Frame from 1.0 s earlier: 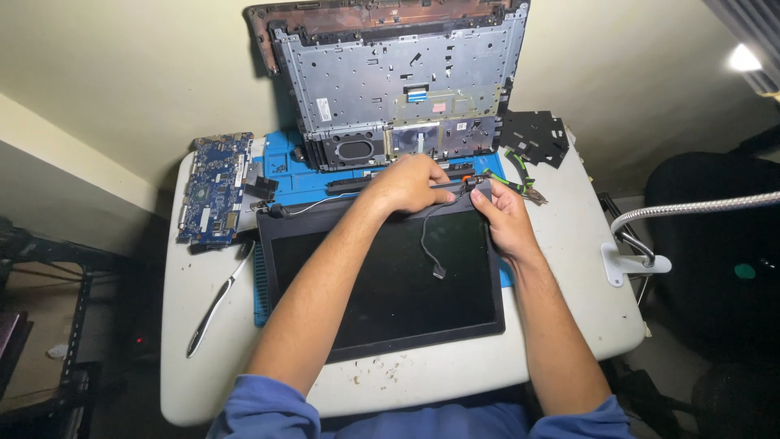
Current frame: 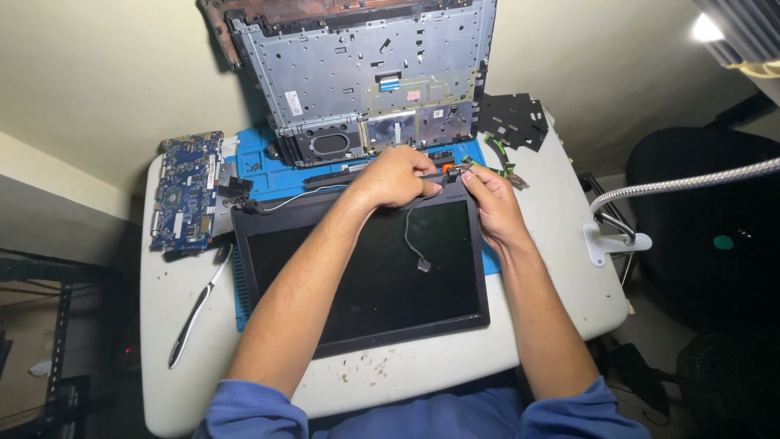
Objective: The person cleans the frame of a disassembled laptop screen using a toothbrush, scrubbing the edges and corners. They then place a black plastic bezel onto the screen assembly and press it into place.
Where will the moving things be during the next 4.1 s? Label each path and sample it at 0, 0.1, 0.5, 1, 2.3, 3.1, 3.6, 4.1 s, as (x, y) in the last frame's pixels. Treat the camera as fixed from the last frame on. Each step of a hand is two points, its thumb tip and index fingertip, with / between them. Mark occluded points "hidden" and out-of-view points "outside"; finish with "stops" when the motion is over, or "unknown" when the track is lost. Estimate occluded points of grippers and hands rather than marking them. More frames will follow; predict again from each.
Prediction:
black laptop screen assembly: (363, 268) (363, 268) (363, 269) (361, 266) (365, 267) (379, 260) stops
left hand: (440, 190)/(438, 186) (440, 189)/(437, 186) (436, 189)/(435, 188) (436, 189)/(433, 188) (361, 202)/(359, 194) (314, 205)/(309, 185) (250, 232)/(237, 264) (248, 236)/(264, 234)
right hand: (464, 175)/(452, 170) (464, 178)/(453, 168) (456, 191)/(448, 181) (456, 213)/(446, 199) (476, 185)/(462, 185) (480, 186)/(469, 186) (472, 182)/(460, 190) (469, 180)/(461, 191)

